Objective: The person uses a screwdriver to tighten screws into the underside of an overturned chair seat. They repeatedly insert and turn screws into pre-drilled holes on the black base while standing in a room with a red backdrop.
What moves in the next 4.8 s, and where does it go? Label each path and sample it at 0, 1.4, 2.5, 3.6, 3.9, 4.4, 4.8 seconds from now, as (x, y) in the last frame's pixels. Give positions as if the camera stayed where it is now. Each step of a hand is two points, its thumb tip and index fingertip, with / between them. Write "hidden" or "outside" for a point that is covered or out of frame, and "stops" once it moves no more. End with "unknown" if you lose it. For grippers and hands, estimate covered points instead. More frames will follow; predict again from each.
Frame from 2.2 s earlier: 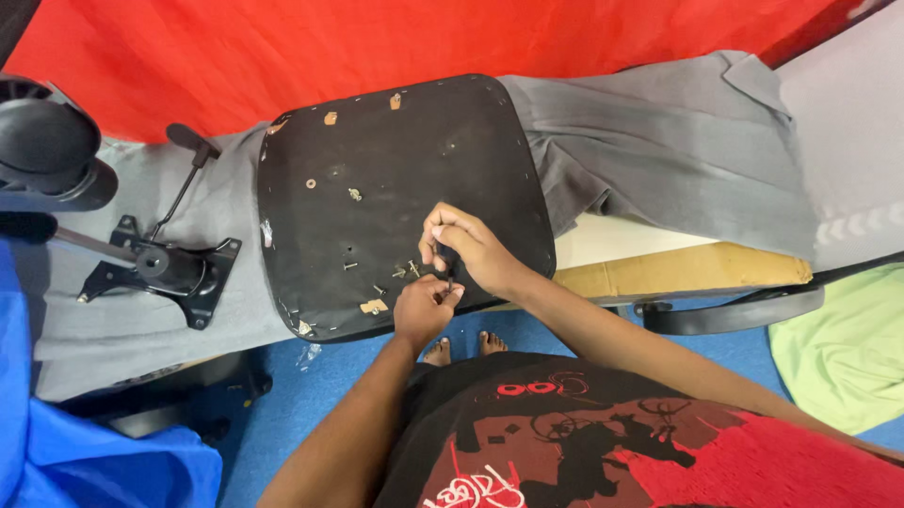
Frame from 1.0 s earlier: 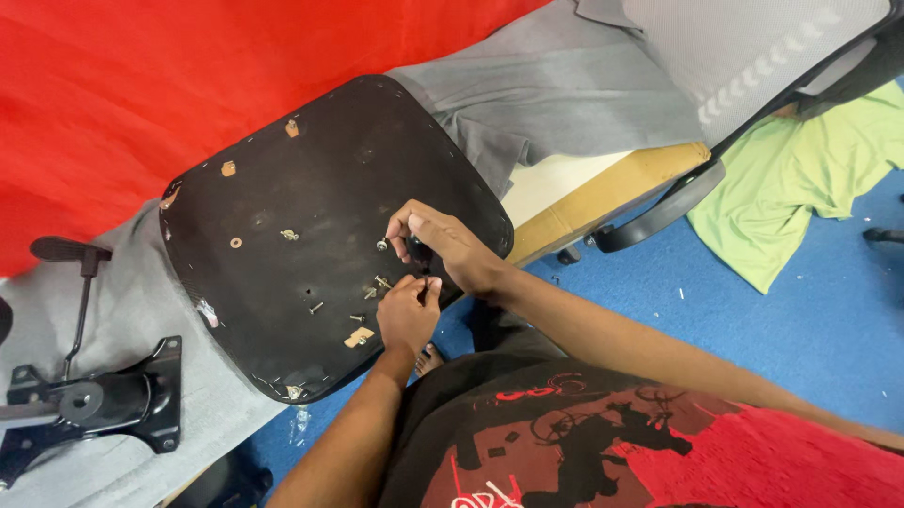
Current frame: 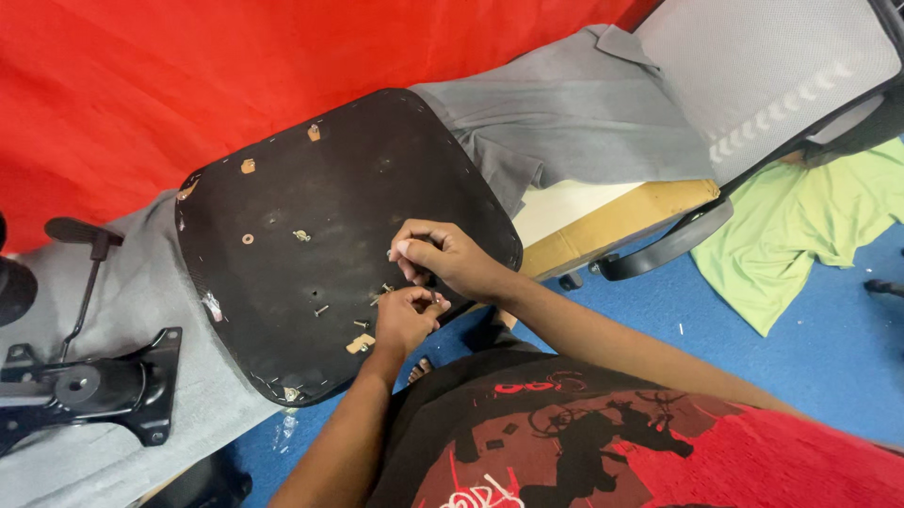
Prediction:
black-handled screwdriver: (421, 271) (439, 283) (433, 260) stops
right hand: (403, 247)/(397, 260) (427, 277)/(403, 295) (404, 254)/(416, 256) (414, 236)/(425, 243) (420, 225)/(413, 255) (410, 232)/(409, 248) (418, 228)/(411, 243)

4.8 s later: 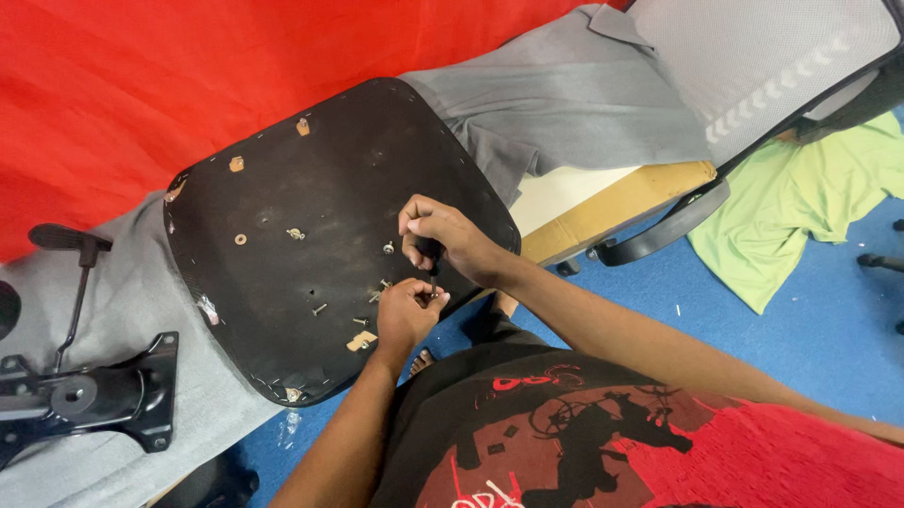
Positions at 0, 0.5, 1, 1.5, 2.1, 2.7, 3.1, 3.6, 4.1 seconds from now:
black-handled screwdriver: (429, 254) (421, 266) (421, 271) (440, 273) hidden hidden (428, 265) (420, 271) (411, 266)
right hand: (413, 220)/(407, 235) (400, 239)/(401, 258) (395, 252)/(383, 270) (434, 249)/(377, 248) (387, 306)/(359, 307) (388, 224)/(400, 245) (401, 227)/(380, 251) (398, 249)/(368, 253) (393, 239)/(393, 267)

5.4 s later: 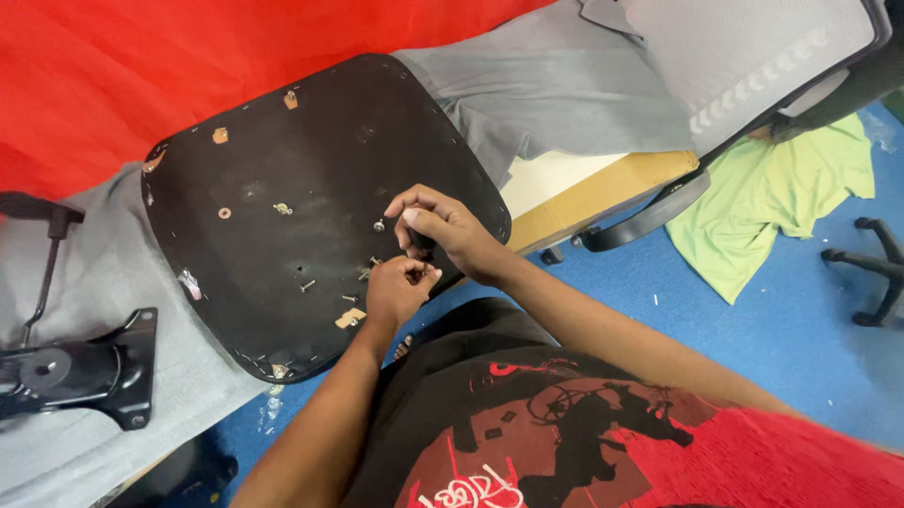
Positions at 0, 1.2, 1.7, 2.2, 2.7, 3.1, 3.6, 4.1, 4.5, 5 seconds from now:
black-handled screwdriver: (422, 241) (432, 233) (430, 227) (434, 226) (440, 233) (425, 230) (437, 237) (452, 247) hidden hidden
left hand: (438, 273)/(431, 273) (437, 274)/(431, 260) (436, 269)/(434, 256) (436, 268)/(437, 258) (443, 274)/(433, 268) (439, 270)/(426, 271) (442, 272)/(429, 274) (449, 270)/(436, 272) (434, 274)/(427, 272) (430, 280)/(409, 276)
right hand: (410, 215)/(394, 220) (434, 196)/(419, 219) (433, 194)/(420, 206) (436, 196)/(429, 205) (435, 208)/(418, 218) (431, 192)/(399, 239) (414, 216)/(411, 244) (430, 234)/(390, 252) (441, 245)/(387, 263) (458, 273)/(413, 270)

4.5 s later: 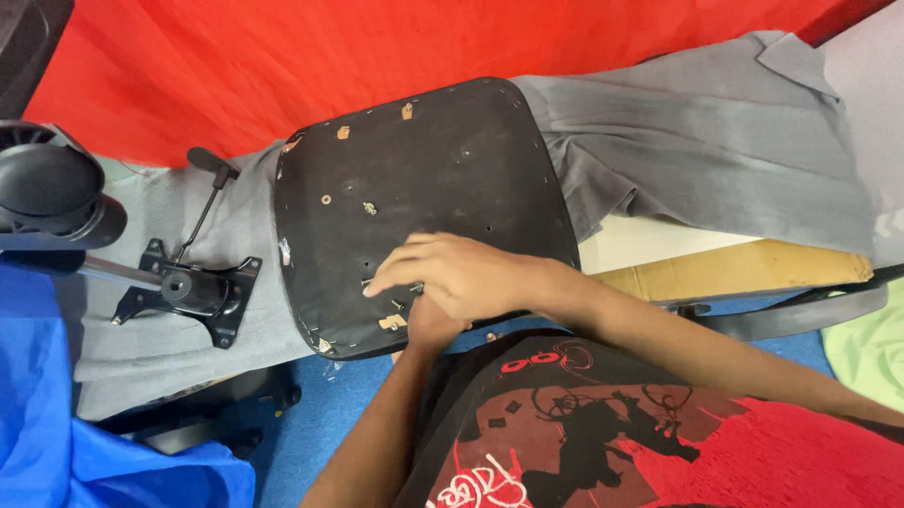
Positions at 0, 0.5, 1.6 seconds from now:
right hand: (430, 290)/(373, 295) (456, 316)/(419, 302) (387, 311)/(462, 332)

